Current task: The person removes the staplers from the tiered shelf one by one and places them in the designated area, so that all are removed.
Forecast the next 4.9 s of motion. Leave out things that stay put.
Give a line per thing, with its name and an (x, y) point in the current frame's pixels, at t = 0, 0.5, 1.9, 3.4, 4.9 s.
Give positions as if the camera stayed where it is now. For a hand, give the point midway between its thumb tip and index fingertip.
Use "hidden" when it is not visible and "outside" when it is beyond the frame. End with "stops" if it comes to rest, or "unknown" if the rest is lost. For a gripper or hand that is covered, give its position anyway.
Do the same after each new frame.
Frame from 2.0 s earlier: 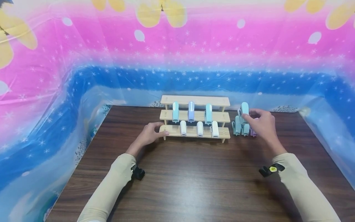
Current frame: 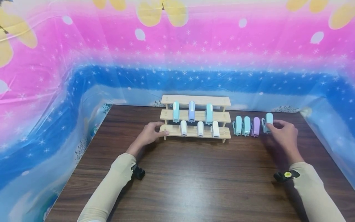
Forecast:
right hand: (262, 121) (260, 125) (262, 117) (218, 113) (204, 114)

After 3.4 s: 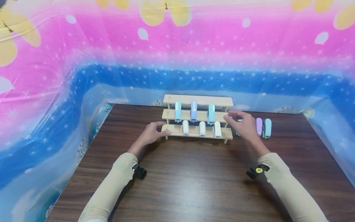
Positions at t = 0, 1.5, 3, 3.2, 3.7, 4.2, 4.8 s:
mint green stapler: (211, 113) (212, 113) (214, 112) (217, 111) (225, 111) (235, 111) (250, 113)
right hand: (220, 114) (206, 114) (209, 113) (211, 112) (219, 112) (228, 112) (243, 113)

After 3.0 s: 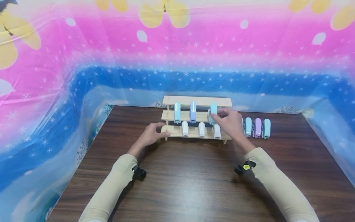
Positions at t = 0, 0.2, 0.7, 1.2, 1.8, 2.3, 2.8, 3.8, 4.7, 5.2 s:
mint green stapler: (214, 113) (216, 112) (224, 112) (234, 112) (249, 113) (262, 114) (275, 116) (282, 123) (277, 129) (276, 129)
right hand: (208, 114) (210, 112) (218, 112) (227, 113) (242, 113) (255, 113) (268, 115) (275, 122) (272, 127) (271, 128)

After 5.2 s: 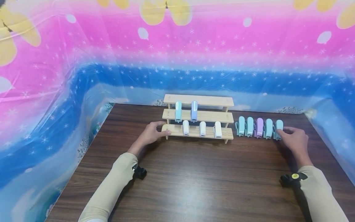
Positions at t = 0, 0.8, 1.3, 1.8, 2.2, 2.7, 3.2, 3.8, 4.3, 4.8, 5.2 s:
right hand: (273, 128) (273, 121) (262, 116) (247, 112) (233, 109) (217, 109) (203, 109) (194, 110) (191, 111) stops

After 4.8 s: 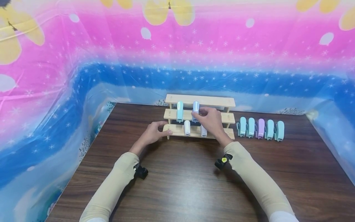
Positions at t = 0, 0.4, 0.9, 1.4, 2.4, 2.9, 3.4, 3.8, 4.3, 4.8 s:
periwinkle blue stapler: (196, 111) (196, 111) (197, 112) (200, 111) (215, 110) (227, 109) (241, 110) (251, 111) (262, 114) (275, 117)
right hand: (191, 111) (191, 111) (193, 112) (195, 112) (209, 110) (221, 110) (234, 110) (244, 111) (255, 114) (268, 117)

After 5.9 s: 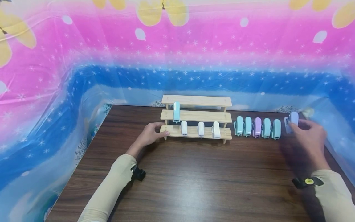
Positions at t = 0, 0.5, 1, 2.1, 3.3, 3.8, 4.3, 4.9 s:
periwinkle blue stapler: (293, 121) (291, 125) (289, 128) (287, 130) hidden (286, 130) stops
right hand: (284, 121) (283, 124) (283, 127) (281, 126) (260, 113) (244, 111) (226, 109) (204, 110)

